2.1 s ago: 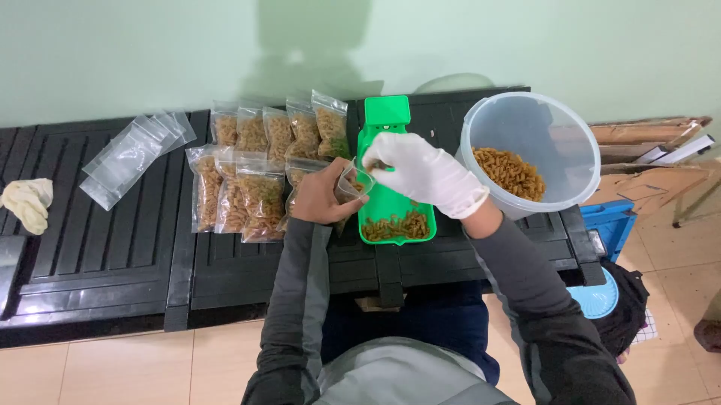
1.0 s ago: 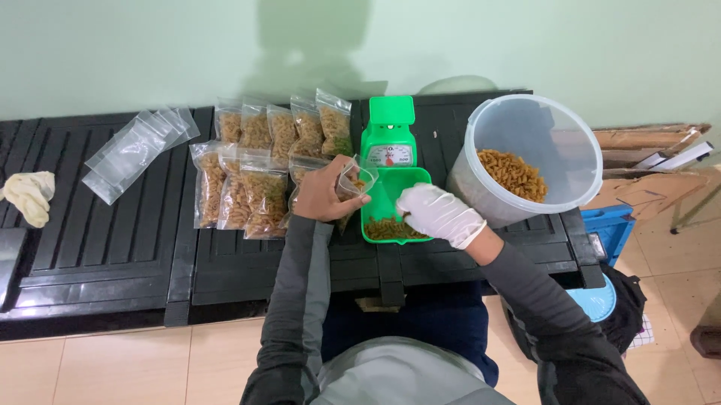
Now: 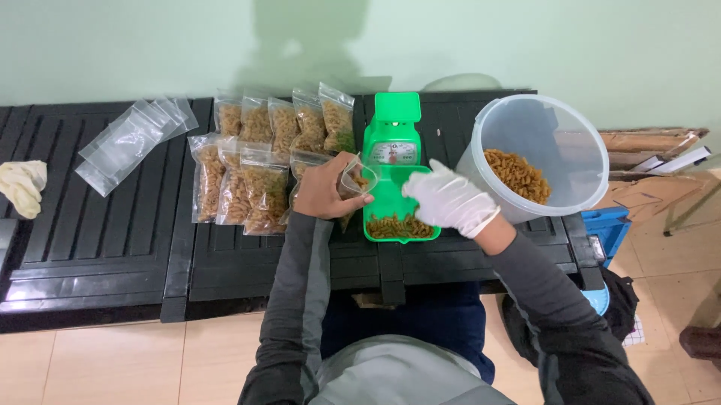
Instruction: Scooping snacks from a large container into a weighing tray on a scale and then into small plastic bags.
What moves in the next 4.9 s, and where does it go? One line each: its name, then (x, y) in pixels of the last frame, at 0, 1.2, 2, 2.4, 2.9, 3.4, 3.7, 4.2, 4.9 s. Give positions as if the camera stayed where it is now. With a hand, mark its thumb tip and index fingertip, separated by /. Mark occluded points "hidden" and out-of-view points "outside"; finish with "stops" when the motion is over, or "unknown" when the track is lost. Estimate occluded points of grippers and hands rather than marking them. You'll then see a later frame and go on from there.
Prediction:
right hand: (416, 213)/(411, 198) (357, 173)/(363, 170) (409, 226)/(406, 216) (405, 203)/(403, 199) (377, 172)/(381, 166) (415, 230)/(407, 213) (411, 223)/(406, 216) (378, 180)/(380, 175) (399, 219)/(400, 207)

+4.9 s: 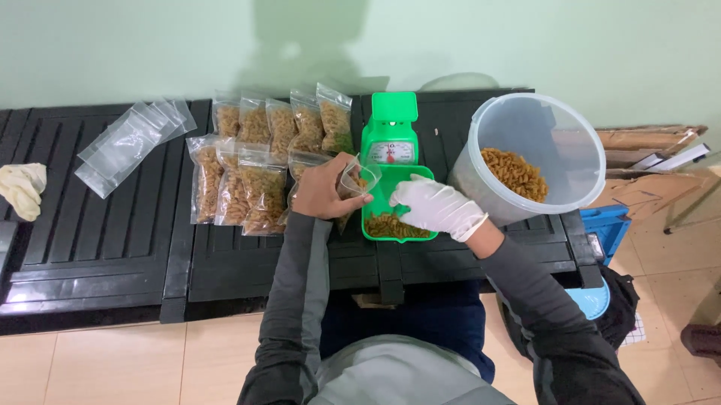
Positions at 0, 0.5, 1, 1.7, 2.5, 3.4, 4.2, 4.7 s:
right hand: (397, 218)/(398, 207) (398, 227)/(398, 220) (381, 171)/(378, 164) (380, 236)/(373, 212) (371, 172)/(368, 167) (374, 227)/(377, 223) (361, 176)/(363, 169) (404, 235)/(395, 213)

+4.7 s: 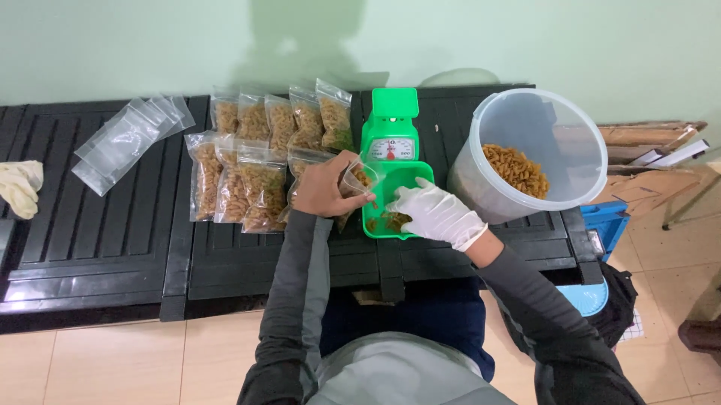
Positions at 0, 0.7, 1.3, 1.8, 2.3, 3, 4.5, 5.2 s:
clear zip bag of snacks: (356, 182) (354, 180) (340, 194) (344, 232) (360, 250) (366, 246) (348, 235) (331, 236)
left hand: (371, 196)/(361, 165) (370, 197)/(359, 162) (362, 206)/(359, 171) (367, 260)/(331, 212) (323, 244)/(361, 242) (326, 261)/(352, 221) (336, 266)/(347, 222) (373, 277)/(348, 230)
right hand: (404, 231)/(395, 209) (400, 188)/(398, 184) (346, 227)/(358, 207) (360, 245)/(360, 244) (372, 249)/(372, 246) (387, 254)/(388, 258) (378, 246)/(376, 254) (374, 250)/(371, 248)

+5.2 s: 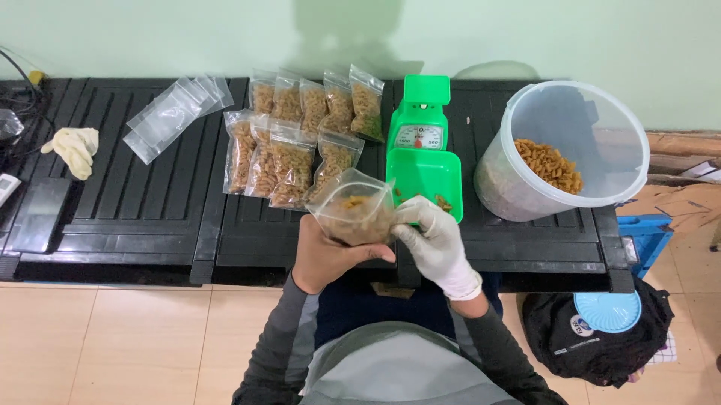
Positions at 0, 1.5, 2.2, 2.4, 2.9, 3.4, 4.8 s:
clear zip bag of snacks: (355, 210) (353, 215) (360, 217) (355, 203) (345, 164) (367, 176) (376, 178)
left hand: (391, 253)/(371, 206) (397, 244)/(383, 200) (395, 250)/(382, 202) (384, 243)/(376, 171) (372, 186)/(342, 134) (382, 191)/(370, 158) (390, 200)/(380, 176)
right hand: (395, 227)/(392, 225) (394, 221)/(393, 219) (386, 233)/(388, 222) (381, 212)/(376, 205) (426, 167)/(416, 159) (414, 209)/(412, 194) (420, 202)/(417, 189)

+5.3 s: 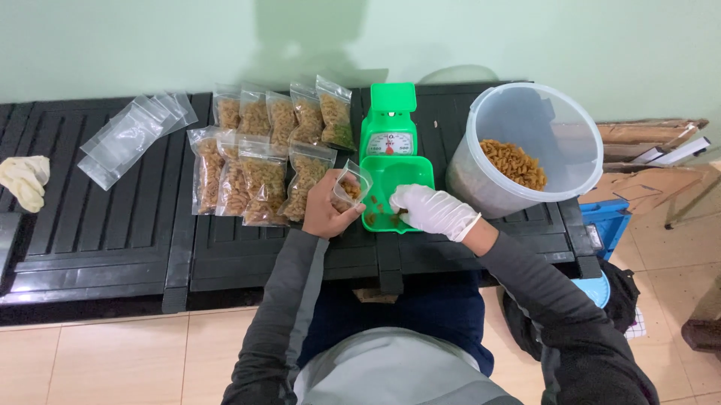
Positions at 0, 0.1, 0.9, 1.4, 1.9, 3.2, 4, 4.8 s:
right hand: (400, 218)/(399, 213) (400, 211)/(398, 207) (388, 171)/(385, 162) (378, 217)/(381, 210) (392, 180)/(388, 171) (370, 220)/(377, 208) (391, 173)/(389, 169) (389, 226)/(385, 211)

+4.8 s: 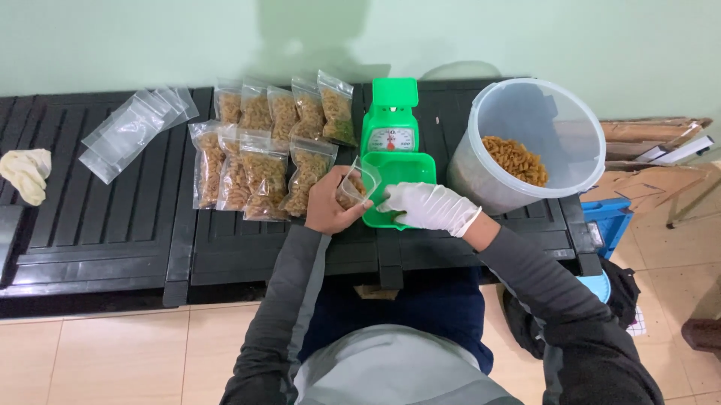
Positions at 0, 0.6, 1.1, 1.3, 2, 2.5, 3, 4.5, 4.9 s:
right hand: (389, 221)/(385, 206) (397, 208)/(399, 204) (354, 178)/(354, 172) (372, 164)/(372, 164) (413, 210)/(412, 205) (404, 177)/(404, 170) (391, 170)/(394, 161) (379, 161)/(377, 158) (401, 215)/(404, 192)

